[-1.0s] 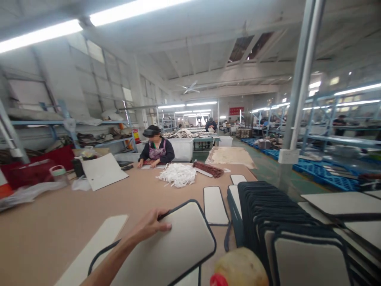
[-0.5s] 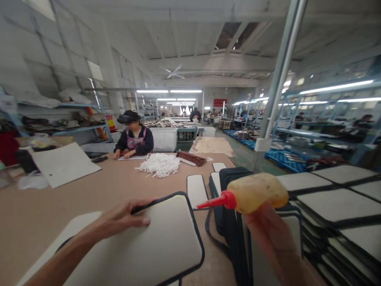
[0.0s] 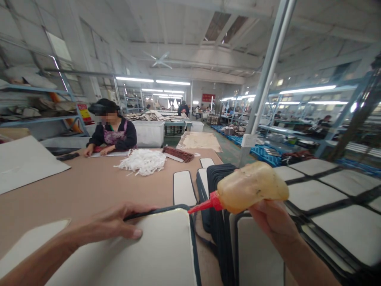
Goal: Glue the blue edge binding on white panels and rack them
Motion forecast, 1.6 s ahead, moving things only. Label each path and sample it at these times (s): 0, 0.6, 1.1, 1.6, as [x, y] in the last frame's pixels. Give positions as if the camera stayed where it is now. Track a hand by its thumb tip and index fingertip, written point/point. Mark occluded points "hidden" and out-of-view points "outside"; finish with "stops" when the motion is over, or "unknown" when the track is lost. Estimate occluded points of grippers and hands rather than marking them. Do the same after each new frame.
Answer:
glue squeeze bottle with red nozzle: [249, 188] [262, 199] [262, 205] [260, 213]
white panel with blue binding: [131, 261] outside outside outside
left hand: [140, 232]/[159, 208] [141, 248]/[167, 217] [137, 243]/[165, 217] [132, 235]/[159, 211]
right hand: [253, 198]/[250, 171] [263, 213]/[257, 179] [260, 219]/[254, 186] [270, 211]/[245, 193]

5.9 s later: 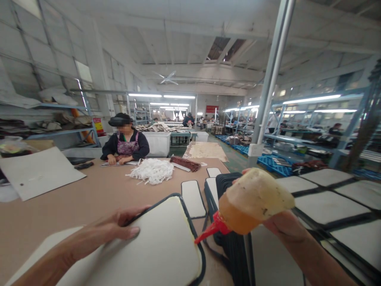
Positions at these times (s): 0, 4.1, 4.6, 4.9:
white panel with blue binding: [140, 254] [165, 236] [166, 235] [166, 225]
left hand: [141, 226]/[155, 208] [169, 193]/[171, 190] [167, 191]/[169, 189] [162, 189]/[162, 185]

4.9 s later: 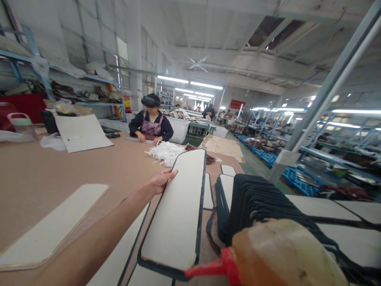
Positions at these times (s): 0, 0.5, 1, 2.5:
glue squeeze bottle with red nozzle: hidden [245, 196] [233, 232] [229, 227]
white panel with blue binding: [179, 207] [188, 210] [181, 207] [181, 218]
left hand: [180, 172]/[180, 169] [186, 184]/[184, 175] [179, 192]/[178, 171] [179, 204]/[180, 178]

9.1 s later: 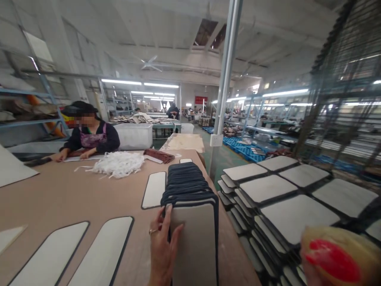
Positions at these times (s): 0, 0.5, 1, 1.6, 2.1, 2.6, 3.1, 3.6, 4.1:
glue squeeze bottle with red nozzle: hidden hidden hidden [262, 226] [208, 239] [212, 239] [220, 229] [220, 237] [222, 243]
white panel with blue binding: [193, 245] [202, 247] outside outside hidden hidden outside outside outside
left hand: [177, 223]/[171, 206] [177, 239]/[170, 222] [189, 268]/[193, 250] outside outside outside outside [96, 276]/[111, 282] [98, 261]/[111, 266]

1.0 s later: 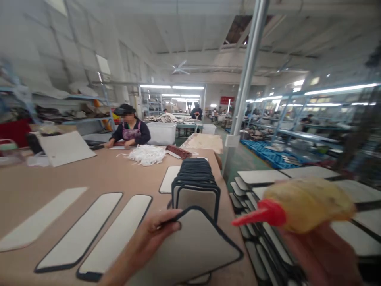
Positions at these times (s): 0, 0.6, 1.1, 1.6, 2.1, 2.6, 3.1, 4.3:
glue squeeze bottle with red nozzle: hidden [231, 196] [193, 199] [195, 200] [206, 199] [205, 204] [209, 213] [210, 213]
white panel with blue binding: [188, 250] [97, 254] [59, 254] [57, 249] [65, 249] [76, 252] [83, 251] [118, 221]
left hand: [182, 224]/[188, 216] [145, 253]/[150, 268] [113, 258]/[126, 271] [111, 238]/[123, 246] [121, 215]/[121, 225] [128, 208]/[135, 217] [129, 202]/[135, 209] [129, 186]/[138, 183]

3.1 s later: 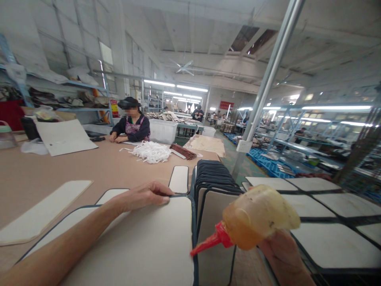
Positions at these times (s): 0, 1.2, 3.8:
glue squeeze bottle with red nozzle: [258, 218] [265, 218] [258, 194]
white panel with blue binding: [134, 253] [154, 221] [151, 208]
left hand: [172, 202]/[176, 209] [164, 184]/[167, 182] [151, 178]/[153, 176]
right hand: [262, 223]/[254, 213] [265, 224]/[270, 211] [261, 199]/[264, 181]

